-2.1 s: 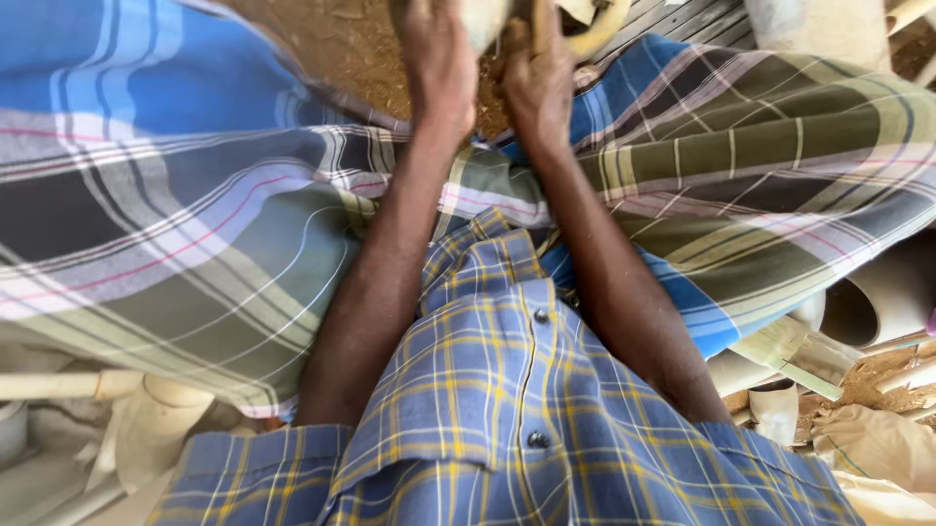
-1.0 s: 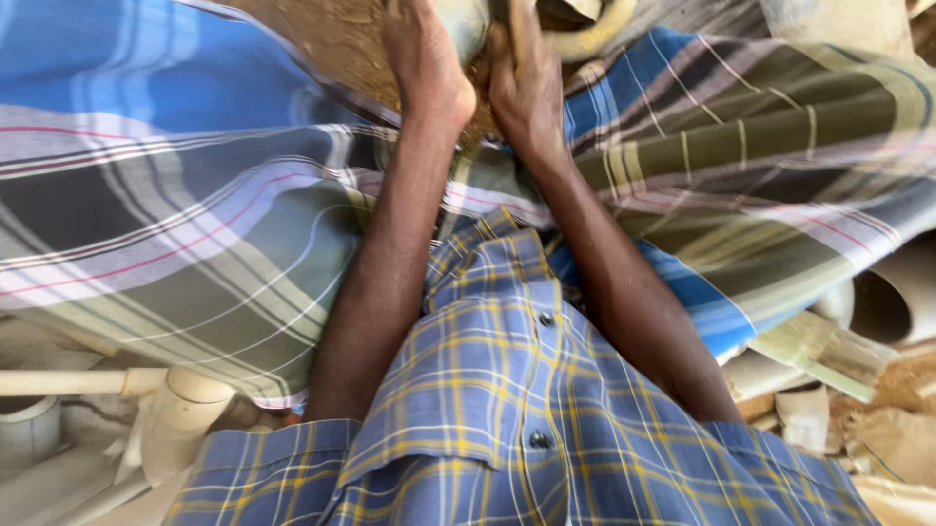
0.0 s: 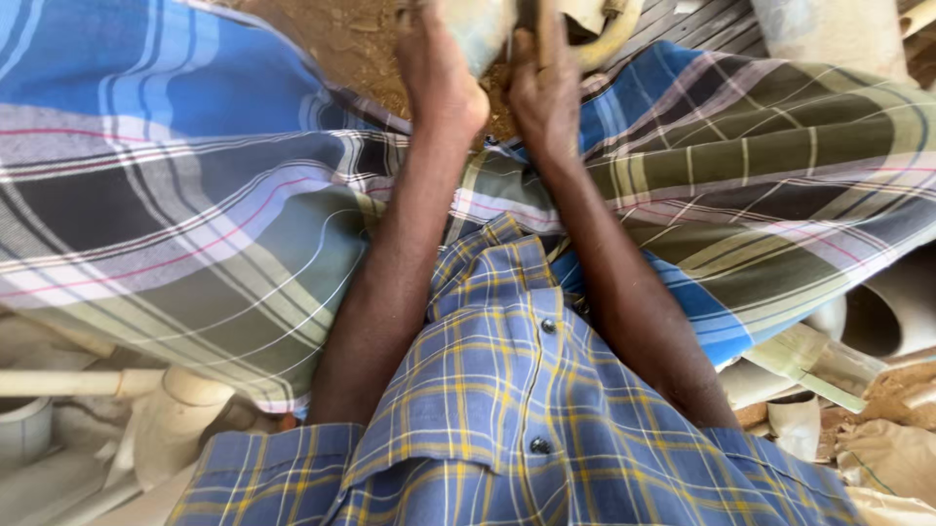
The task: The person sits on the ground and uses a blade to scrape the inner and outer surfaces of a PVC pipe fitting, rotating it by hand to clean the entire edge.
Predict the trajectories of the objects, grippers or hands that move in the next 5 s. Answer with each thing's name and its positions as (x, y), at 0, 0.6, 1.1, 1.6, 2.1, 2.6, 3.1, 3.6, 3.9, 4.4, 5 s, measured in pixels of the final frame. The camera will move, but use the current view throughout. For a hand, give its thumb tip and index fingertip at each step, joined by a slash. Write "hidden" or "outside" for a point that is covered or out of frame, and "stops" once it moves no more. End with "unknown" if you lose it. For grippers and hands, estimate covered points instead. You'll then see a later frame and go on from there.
dirty grey-white PVC pipe fitting: (480, 26) (481, 35) (494, 24) (495, 34) (484, 28) (500, 22) (498, 29) (504, 23) (494, 27) (497, 35) (498, 26)
knife with dark blade and teal handle: (526, 13) (526, 20) (541, 13) (528, 27) (518, 25) (536, 16) (538, 24) (526, 21) (515, 28) stops
left hand: outside (450, 4)/outside (478, 6)/(482, 8) (478, 10)/(481, 14) (478, 5)/(492, 9) (489, 13)/(494, 20) (509, 23)/(508, 18) (506, 30)/(496, 21) (499, 39)/(490, 22) (500, 41)/(494, 21) (498, 48)/(498, 24)
right hand: (519, 28)/outside (521, 29)/(517, 13) (535, 15)/(525, 18) (525, 29)/(518, 17) (518, 34)/outside (528, 18)/(520, 6) (535, 33)/(537, 10) (527, 39)/outside (518, 48)/outside (517, 45)/(526, 7) (519, 48)/outside

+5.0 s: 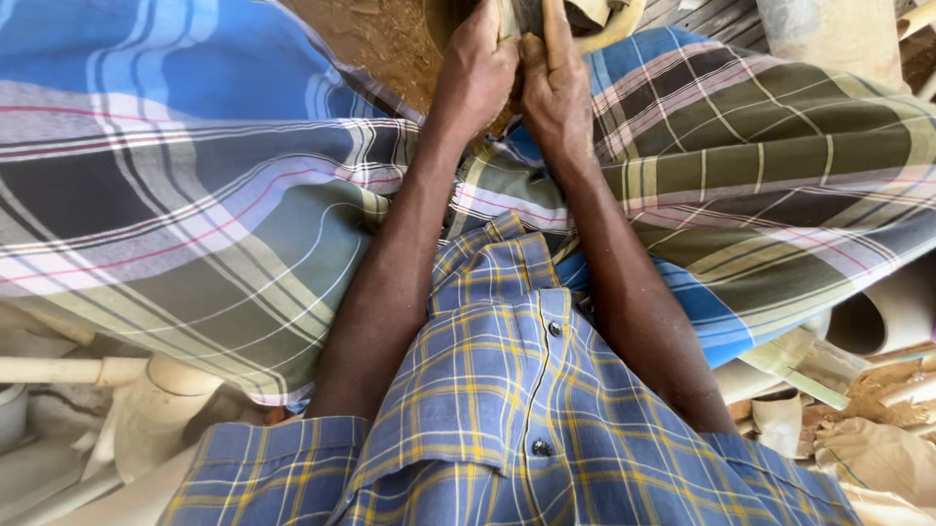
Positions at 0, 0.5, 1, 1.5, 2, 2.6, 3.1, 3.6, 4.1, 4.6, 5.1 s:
dirty grey-white PVC pipe fitting: (507, 15) (515, 27) (500, 24) (507, 27) (503, 21) (505, 8) (497, 10) (493, 24) (492, 29) (479, 29) (494, 26)
knife with dark blade and teal handle: (529, 16) (540, 24) (523, 27) (543, 21) (527, 19) (528, 9) (529, 12) (521, 11) (521, 18) (497, 24) (532, 15)
left hand: (507, 38)/(508, 13) (512, 47)/(511, 22) (503, 35)/(499, 18) (510, 31)/(508, 18) (507, 38)/(503, 27) (510, 28)/outside (497, 7)/(498, 10) outside outside outside/(471, 1) outside
right hand: (530, 38)/outside (540, 43)/(549, 12) (526, 49)/(542, 8) (542, 45)/(553, 12) (528, 37)/outside (533, 32)/outside (528, 36)/outside (516, 24)/outside (515, 29)/outside (499, 46)/(515, 3) (525, 18)/outside

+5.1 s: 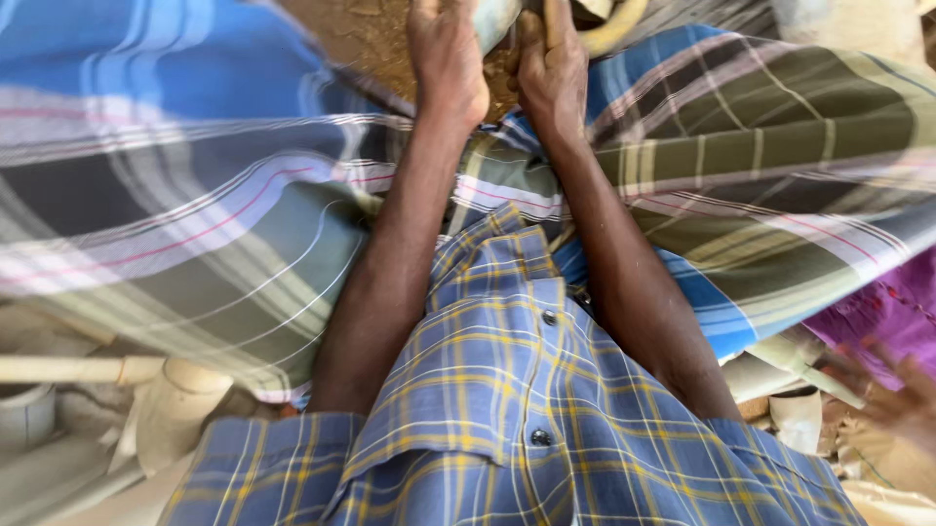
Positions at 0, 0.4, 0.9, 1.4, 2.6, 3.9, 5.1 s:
dirty grey-white PVC pipe fitting: (494, 20) (502, 18) (477, 26) hidden (527, 15) outside outside
knife with dark blade and teal handle: (532, 7) (547, 7) (500, 24) (560, 125) (573, 115) outside outside
right hand: (525, 11)/outside (530, 25)/outside (509, 47)/outside (559, 7)/(558, 7) outside (538, 15)/outside (541, 17)/outside

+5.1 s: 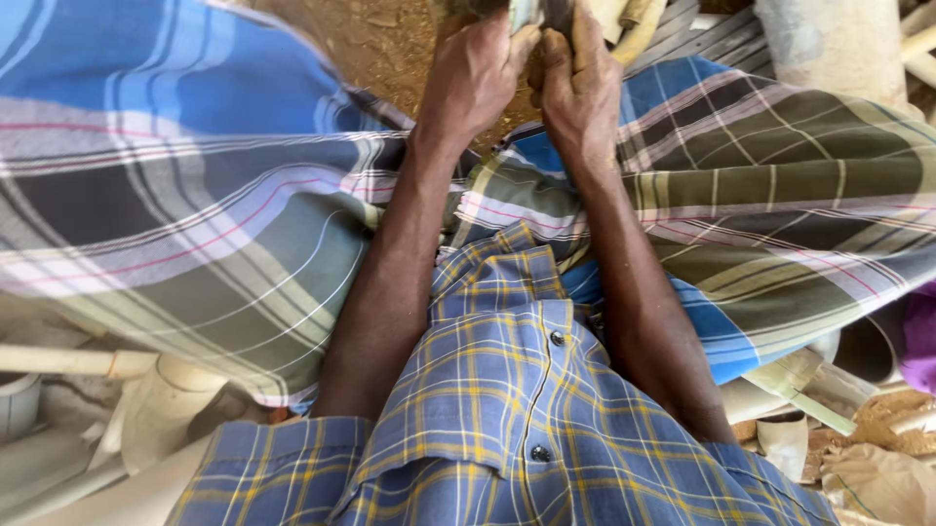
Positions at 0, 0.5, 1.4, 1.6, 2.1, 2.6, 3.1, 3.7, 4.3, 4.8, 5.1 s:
dirty grey-white PVC pipe fitting: (519, 13) (531, 11) (522, 9) (517, 8) (528, 17) (491, 3) (486, 6) (509, 18) (500, 11) (499, 7) (485, 5)
knife with dark blade and teal handle: (557, 15) (566, 9) (560, 7) (555, 7) (571, 14) (544, 17) (555, 10) (552, 11) (529, 14) (556, 14) (549, 8)
left hand: (530, 37)/(521, 18) (527, 49)/(525, 28) (525, 43)/(520, 26) (528, 37)/(526, 18) (531, 38)/(521, 30) (510, 9)/(503, 9) outside outside outside (503, 7)/(498, 11) (494, 2)/outside
right hand: (551, 31)/(560, 2) (557, 29)/(559, 15) (561, 19)/outside (560, 22)/(561, 6) (565, 20)/(562, 14) (542, 43)/(556, 12) (543, 27)/(547, 8) (543, 29)/(557, 7) (530, 41)/(544, 12) (549, 26)/(556, 16) (543, 20)/(550, 11)

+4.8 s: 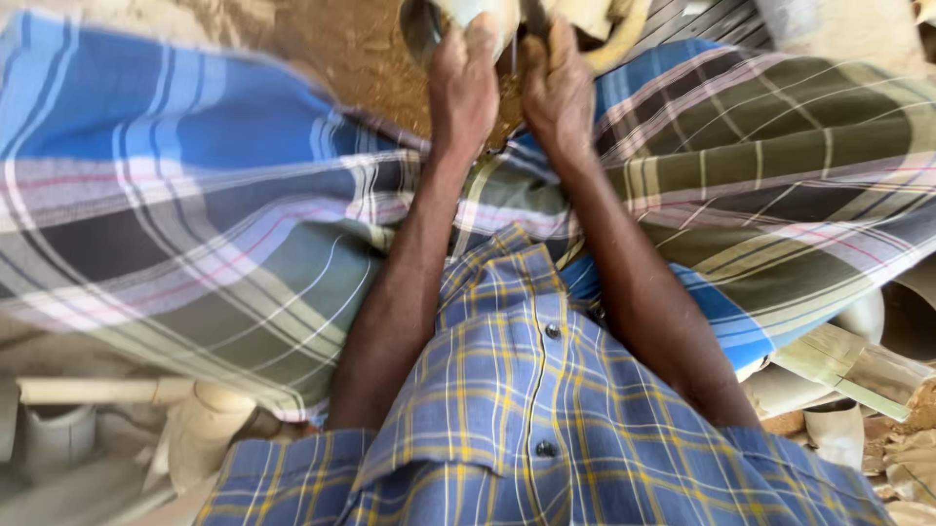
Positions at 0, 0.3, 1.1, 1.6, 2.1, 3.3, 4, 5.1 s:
knife with dark blade and teal handle: (535, 18) (528, 13) (521, 12) (537, 14) (505, 24) (519, 16) (517, 25) (514, 28)
left hand: (482, 18)/(480, 22) (473, 14)/(476, 8) (460, 0)/outside (478, 10)/(477, 9) (464, 4)/outside (466, 7)/(469, 8) outside outside
right hand: (529, 30)/(536, 20) (522, 25)/(529, 15) (520, 37)/(528, 12) (529, 31)/(535, 22) (508, 43)/(520, 15) (516, 39)/(526, 16) (516, 37)/(526, 30) (507, 39)/(515, 30)

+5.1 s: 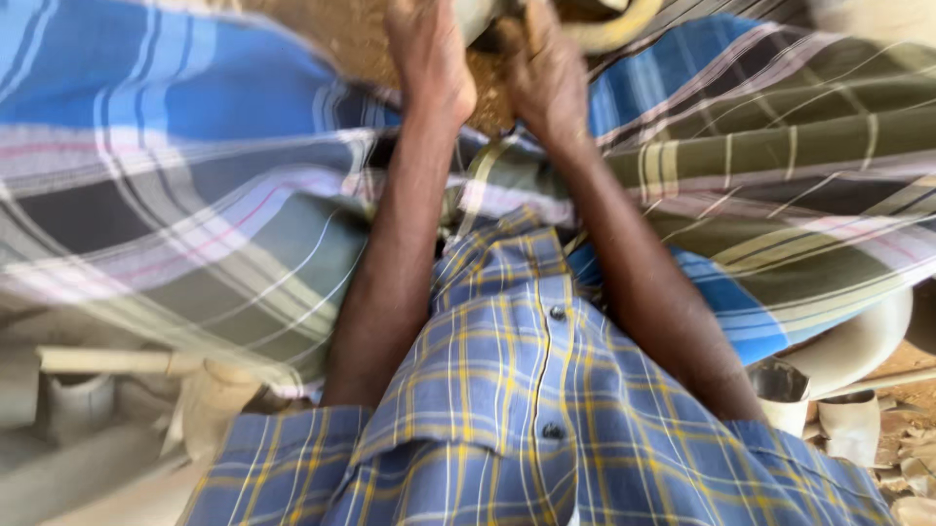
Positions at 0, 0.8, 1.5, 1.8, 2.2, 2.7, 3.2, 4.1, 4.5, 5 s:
dirty grey-white PVC pipe fitting: (472, 18) (480, 24) (507, 26) (517, 38) (520, 39) (520, 31) outside outside outside outside
knife with dark blade and teal handle: (513, 9) (528, 5) (583, 109) (574, 126) (584, 130) (583, 108) outside outside outside outside
left hand: outside outside outside outside (500, 2)/(496, 4) (517, 20)/outside outside outside/(495, 8) outside/(484, 18) outside
right hand: (507, 21)/(515, 11) (518, 11)/(523, 11) outside outside/(570, 1) outside/(575, 6) outside (562, 30)/(561, 23) (538, 17)/outside (533, 13)/outside (518, 21)/outside

